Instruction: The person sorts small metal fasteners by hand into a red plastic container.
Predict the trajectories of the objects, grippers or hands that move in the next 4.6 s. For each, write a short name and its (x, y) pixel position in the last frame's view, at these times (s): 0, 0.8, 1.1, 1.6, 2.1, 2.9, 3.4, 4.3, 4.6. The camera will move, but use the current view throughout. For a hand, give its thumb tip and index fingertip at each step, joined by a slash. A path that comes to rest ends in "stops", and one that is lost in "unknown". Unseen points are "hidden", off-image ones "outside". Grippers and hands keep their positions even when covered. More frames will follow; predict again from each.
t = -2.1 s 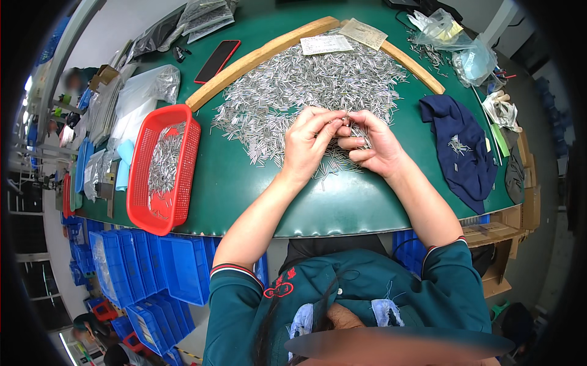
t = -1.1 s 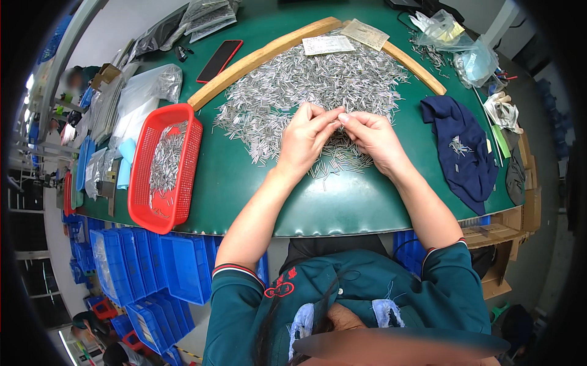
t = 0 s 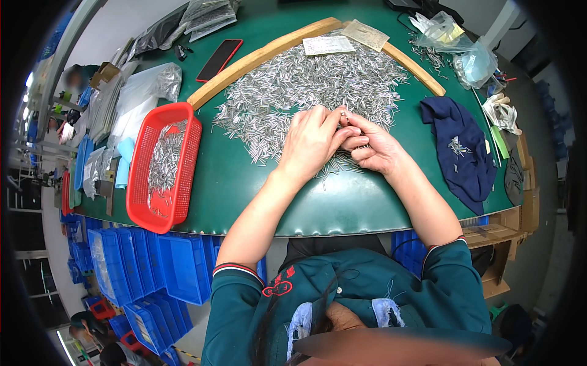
bunch of small metal pins: (346, 117) (377, 123) (388, 113) (377, 115) (371, 120) (386, 109) (202, 103) hidden hidden
bunch of small metal pins: hidden hidden hidden (317, 90) (306, 102) (305, 96) (313, 99) (326, 105) (330, 134)
left hand: (347, 133)/(344, 112) (349, 133)/(338, 95) (348, 123)/(324, 83) (327, 95)/(312, 96) (307, 85)/(314, 93) (302, 88)/(312, 91) (317, 92)/(332, 84) (320, 95)/(332, 95) (334, 120)/(345, 125)
right hand: (349, 112)/(344, 120) (368, 103)/(363, 106) (388, 86)/(387, 98) (376, 90)/(364, 94) (369, 93)/(360, 104) (384, 88)/(383, 96) (182, 88)/(182, 97) (312, 75)/(300, 67) (337, 141)/(339, 111)

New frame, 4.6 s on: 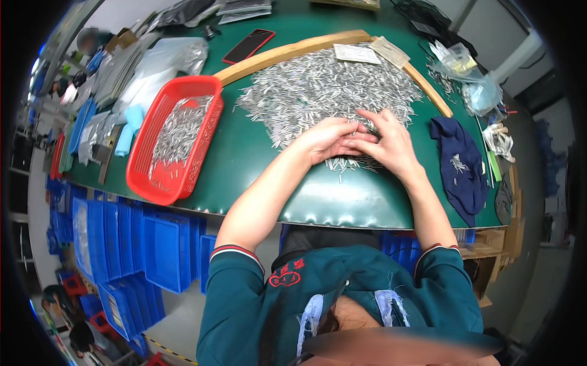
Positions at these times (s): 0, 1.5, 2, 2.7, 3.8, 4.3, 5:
bunch of small metal pins: (349, 135) (360, 130) (360, 130) (359, 128) (381, 123) stops
left hand: (356, 122)/(364, 129) (363, 130)/(371, 130) (364, 130)/(372, 129) (363, 130)/(371, 128) (352, 120)/(357, 128) (347, 115)/(353, 124) (347, 117)/(354, 118)
right hand: (357, 142)/(362, 115) (389, 118)/(375, 119) (390, 121)/(377, 113) (385, 121)/(377, 114) (385, 117)/(376, 121) stops

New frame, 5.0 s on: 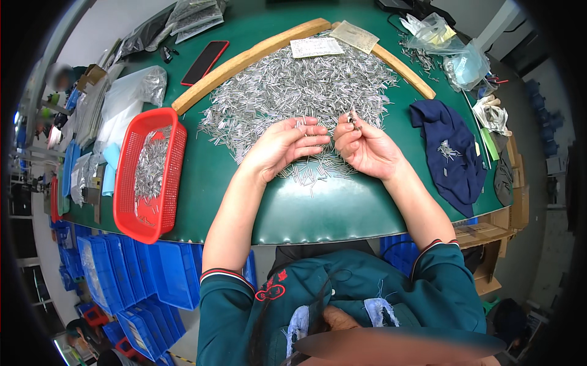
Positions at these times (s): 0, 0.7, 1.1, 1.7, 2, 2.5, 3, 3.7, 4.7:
bunch of small metal pins: (351, 119) (328, 130) (324, 134) (329, 136) (330, 135) (341, 141) (340, 128) (327, 128) (357, 125)
left hand: (309, 122)/(319, 121) (315, 127)/(325, 126) (319, 137)/(326, 125) (329, 148)/(335, 126) (328, 148)/(336, 126) (322, 150)/(337, 123) (323, 136)/(330, 120) (320, 129)/(321, 97) (306, 135)/(299, 117)
right hand: (355, 112)/(345, 118) (352, 119)/(346, 125) (328, 134)/(327, 133) (333, 130)/(331, 145) (334, 128)/(332, 138) (342, 121)/(334, 137) (346, 114)/(343, 132) (333, 127)/(324, 128) (357, 105)/(347, 120)

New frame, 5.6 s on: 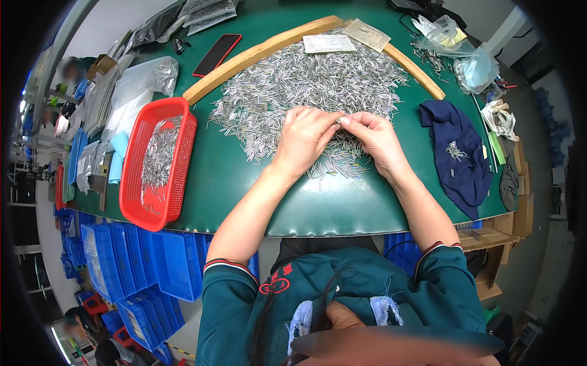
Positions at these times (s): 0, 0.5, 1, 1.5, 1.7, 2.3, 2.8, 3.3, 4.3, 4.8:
bunch of small metal pins: (339, 121) (341, 122) (341, 116) (325, 111) (323, 111) (339, 119) (343, 123) (347, 122) (350, 117) (368, 125)
left hand: (337, 128)/(339, 116) (340, 129)/(345, 114) (338, 124)/(341, 111) (318, 111)/(327, 111) (319, 109)/(327, 107) (337, 126)/(341, 112) (342, 136)/(345, 115) (334, 137)/(342, 115) (339, 131)/(338, 92) (325, 139)/(300, 97)
right hand: (346, 120)/(340, 122) (345, 120)/(341, 123) (354, 111)/(342, 116) (352, 111)/(340, 120) (352, 111)/(340, 119) (346, 119)/(341, 118) (347, 119)/(343, 127) (351, 117)/(347, 125) (351, 113)/(345, 124) (366, 105)/(362, 115)

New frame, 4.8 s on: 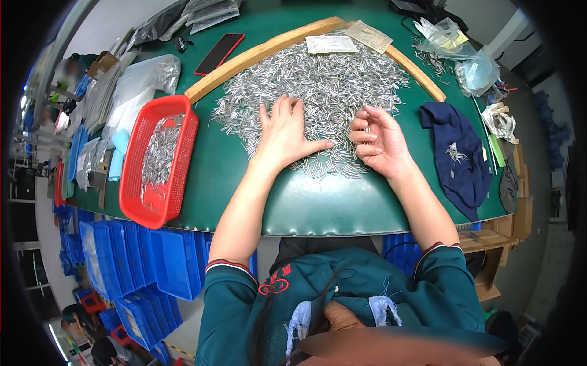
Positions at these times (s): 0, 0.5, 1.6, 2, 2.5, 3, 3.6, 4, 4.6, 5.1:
bunch of small metal pins: hidden (329, 117) (342, 119) (345, 119) (341, 122) (348, 122) (349, 125) (347, 126) stops
left hand: (326, 139)/(302, 97) (330, 126)/(329, 117) (339, 125)/(343, 114) (342, 126)/(347, 109) (338, 127)/(344, 108) (342, 134)/(348, 109) (334, 135)/(344, 116) (336, 136)/(342, 122) (330, 132)/(340, 119) (339, 129)/(339, 121)
right hand: (367, 106)/(363, 116) (373, 100)/(366, 113) (351, 116)/(346, 119) (355, 117)/(345, 117) (347, 128)/(345, 125) (353, 115)/(352, 123) (354, 115)/(350, 125) (353, 116)/(350, 127) (351, 120)/(346, 129) (351, 121)/(348, 130)

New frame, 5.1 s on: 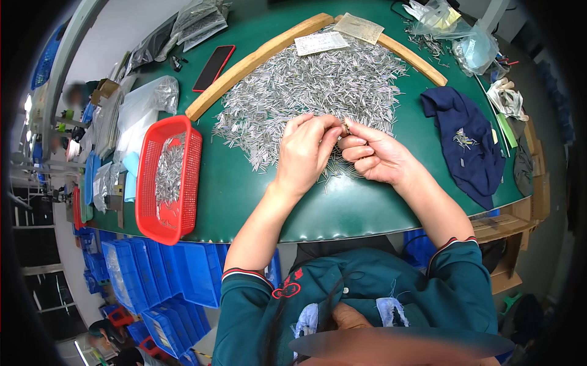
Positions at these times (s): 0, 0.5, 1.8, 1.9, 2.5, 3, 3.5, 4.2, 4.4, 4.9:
left hand: (337, 130)/(335, 122) (338, 134)/(340, 128) (331, 123)/(331, 120) (331, 124)/(331, 119) (334, 127)/(336, 122) (335, 128)/(339, 122) (319, 118)/(331, 118) (322, 119)/(326, 118) (317, 116)/(322, 115) (309, 116)/(314, 117)
right hand: (349, 119)/(347, 130) (348, 122)/(348, 131) (346, 123)/(340, 131) (346, 123)/(340, 129) (347, 123)/(342, 132) (348, 122)/(341, 131) (436, 47)/(435, 50) (456, 30)/(444, 28) (458, 37)/(450, 39) (447, 67)/(448, 66)

